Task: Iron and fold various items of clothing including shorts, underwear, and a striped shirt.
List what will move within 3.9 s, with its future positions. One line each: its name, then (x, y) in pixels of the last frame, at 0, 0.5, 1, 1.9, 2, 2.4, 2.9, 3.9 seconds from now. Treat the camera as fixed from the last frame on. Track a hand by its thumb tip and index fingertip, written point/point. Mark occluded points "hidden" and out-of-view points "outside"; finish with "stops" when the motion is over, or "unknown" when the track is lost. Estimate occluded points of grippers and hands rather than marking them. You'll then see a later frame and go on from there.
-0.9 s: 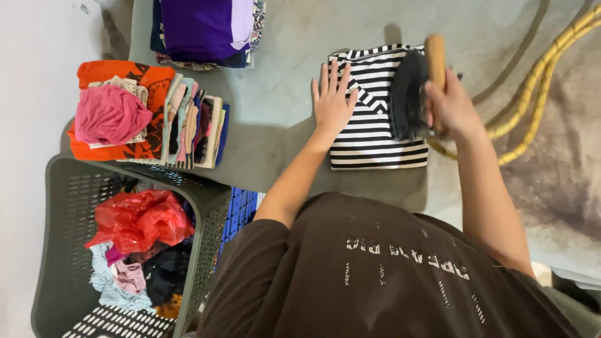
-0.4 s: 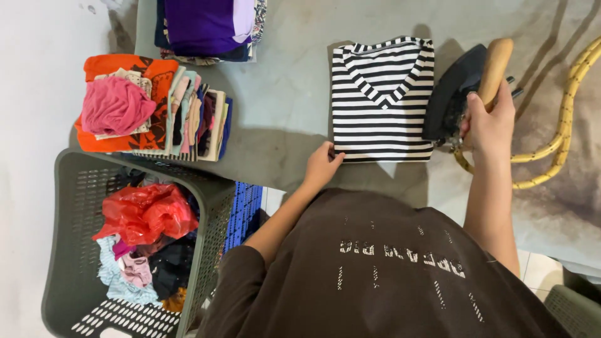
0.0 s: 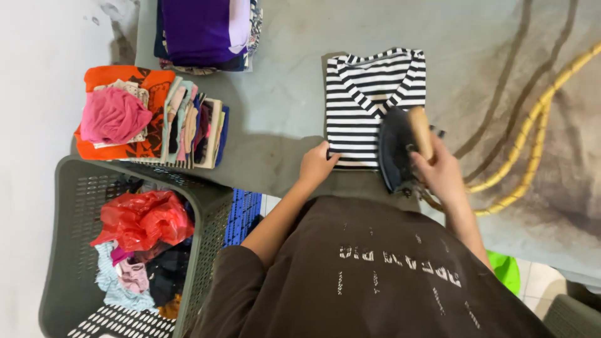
black iron with wooden handle and yellow hose: (406, 150) (471, 133) (371, 125) (425, 135) (452, 133) (480, 131) (477, 109) (477, 109)
black and white striped shirt: (375, 111) (375, 111) (375, 111) (375, 111) (375, 111) (375, 111) (365, 109) outside
left hand: (341, 151)/(330, 150) (334, 136)/(332, 131) (330, 154)/(326, 144) (332, 157)/(326, 144) (334, 157)/(327, 146) (333, 154)/(326, 145) (332, 150)/(326, 137) (85, 13)/(86, 4)
right hand: (417, 152)/(428, 130) (481, 133)/(490, 120) (363, 131)/(364, 104) (421, 137)/(428, 119) (450, 133)/(457, 122) (491, 141)/(517, 121) (397, 152)/(419, 129) (197, 1)/outside

